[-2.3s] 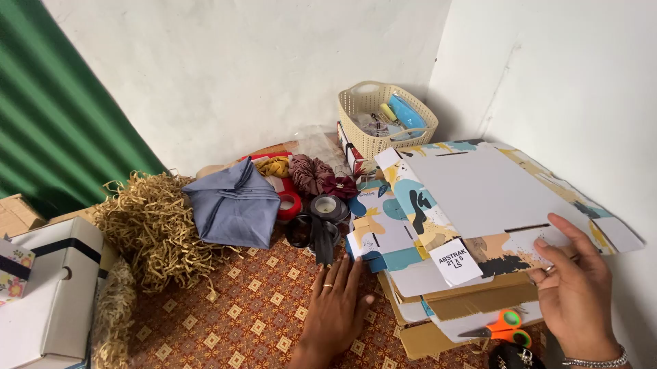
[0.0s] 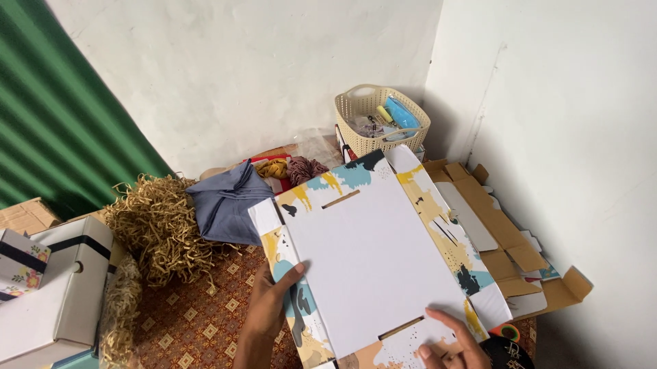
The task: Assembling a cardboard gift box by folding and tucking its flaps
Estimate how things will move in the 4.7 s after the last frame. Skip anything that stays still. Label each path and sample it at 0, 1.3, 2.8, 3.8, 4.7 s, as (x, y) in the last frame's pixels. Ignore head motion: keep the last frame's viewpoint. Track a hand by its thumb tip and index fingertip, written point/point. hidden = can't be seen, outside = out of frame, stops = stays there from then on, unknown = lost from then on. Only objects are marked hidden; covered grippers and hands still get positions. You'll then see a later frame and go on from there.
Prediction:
flat cardboard gift box with abstract print: (375, 261) (317, 253) (314, 296) (305, 311) (307, 318)
left hand: (306, 267)/(298, 261) (213, 264)/(252, 230) (234, 276)/(219, 250) (248, 307)/(221, 265) (240, 315)/(241, 278)
right hand: (422, 349)/(427, 316) (404, 263)/(463, 215) (435, 331)/(381, 297) (406, 318)/(384, 311) (394, 331)/(377, 308)

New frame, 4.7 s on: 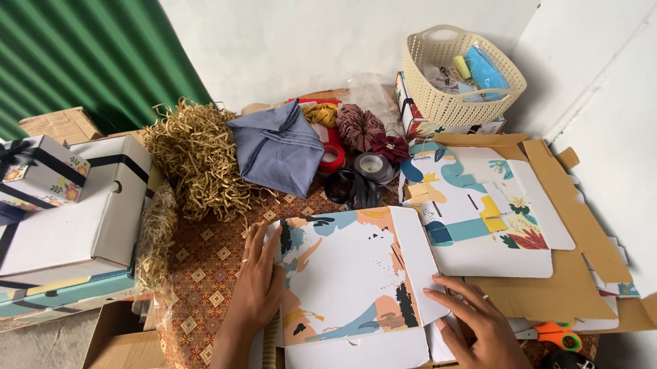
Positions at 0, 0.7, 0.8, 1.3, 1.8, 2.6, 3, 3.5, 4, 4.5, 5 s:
left hand: (275, 268)/(280, 230) (272, 268)/(273, 226) (269, 269)/(271, 226) (263, 265)/(261, 226) (246, 266)/(259, 238) (235, 279)/(234, 272) (241, 275)/(246, 279) (239, 278)/(246, 276) (255, 295)/(252, 255) (264, 304)/(262, 262) (257, 291)/(258, 276)
right hand: (442, 321)/(427, 293) (439, 320)/(423, 285) (439, 318)/(423, 284) (440, 313)/(425, 274) (441, 310)/(425, 279) (442, 316)/(427, 285) (444, 318)/(430, 286) (444, 316)/(430, 284) (443, 313)/(431, 282) (445, 296)/(434, 269) (450, 266)/(436, 242)

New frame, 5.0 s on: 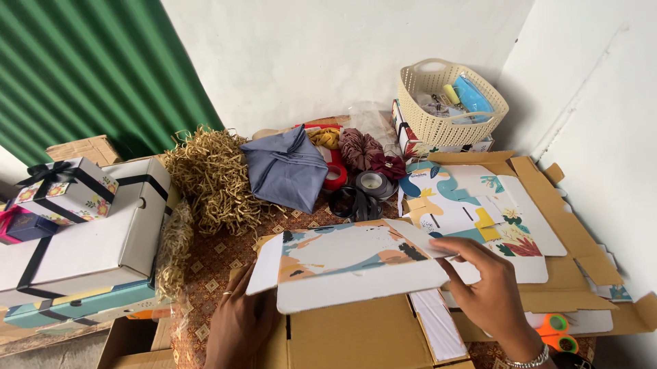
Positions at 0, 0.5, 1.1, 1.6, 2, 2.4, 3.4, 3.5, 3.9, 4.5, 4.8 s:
flat cardboard gift box with abstract print: (349, 292) (346, 288) (343, 268) (341, 265) (341, 260) (340, 250) stops
left hand: (272, 294)/(272, 281) (276, 291)/(270, 262) stops
right hand: (448, 265)/(434, 243) (441, 235)/(430, 220) (423, 203)/(423, 210) (415, 212)/(422, 227) (414, 214)/(418, 223) (413, 212)/(422, 212) (406, 221)/(400, 198) (405, 222)/(400, 198) (400, 225)/(398, 203) (389, 254)/(387, 226) (395, 274)/(388, 244)

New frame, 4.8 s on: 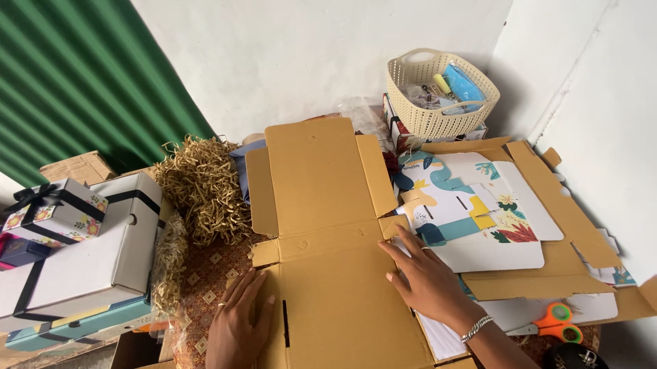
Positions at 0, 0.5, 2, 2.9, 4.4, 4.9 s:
left hand: (270, 300)/(264, 273) (271, 300)/(263, 273) (273, 299)/(266, 272) (275, 303)/(275, 290) (273, 348)/(291, 339) outside/(290, 368)
right hand: (392, 274)/(382, 244) (412, 290)/(398, 284) (476, 304)/(460, 295) (474, 341)/(445, 324) outside/(439, 359) outside/(439, 361)

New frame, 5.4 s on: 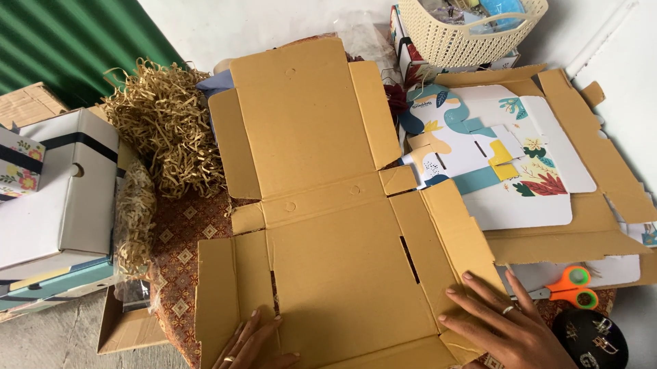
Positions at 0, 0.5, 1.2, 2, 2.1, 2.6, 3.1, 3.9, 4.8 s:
left hand: (292, 366)/(278, 319) (291, 367)/(280, 319) (287, 366)/(294, 341) (287, 365)/(287, 327) (288, 364)/(290, 330) (287, 367)/(291, 330) (297, 366)/(280, 316) (296, 364)/(281, 315) (279, 368)/(281, 328)
right hand: (458, 365)/(444, 319) (452, 346)/(443, 311) (443, 332)/(442, 301) (473, 331)/(479, 324) (471, 344)/(476, 324) (457, 335)/(455, 311) (450, 336)/(449, 312) (452, 335)/(442, 305) (440, 332)/(438, 301)

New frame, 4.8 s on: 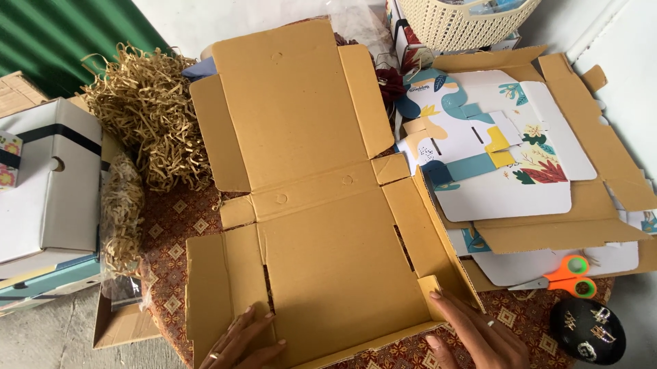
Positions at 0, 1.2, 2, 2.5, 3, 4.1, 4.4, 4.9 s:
left hand: (274, 362)/(275, 322) (263, 358)/(265, 338) (273, 358)/(271, 322) (271, 362)/(271, 323) (264, 359)/(273, 321) (286, 360)/(274, 312) (297, 357)/(279, 308) (317, 345)/(306, 313)
right hand: (436, 327)/(434, 296) (438, 323)/(434, 294) (439, 325)/(434, 294) (438, 326)/(434, 294) (441, 326)/(436, 295) (447, 318)/(437, 295) stops

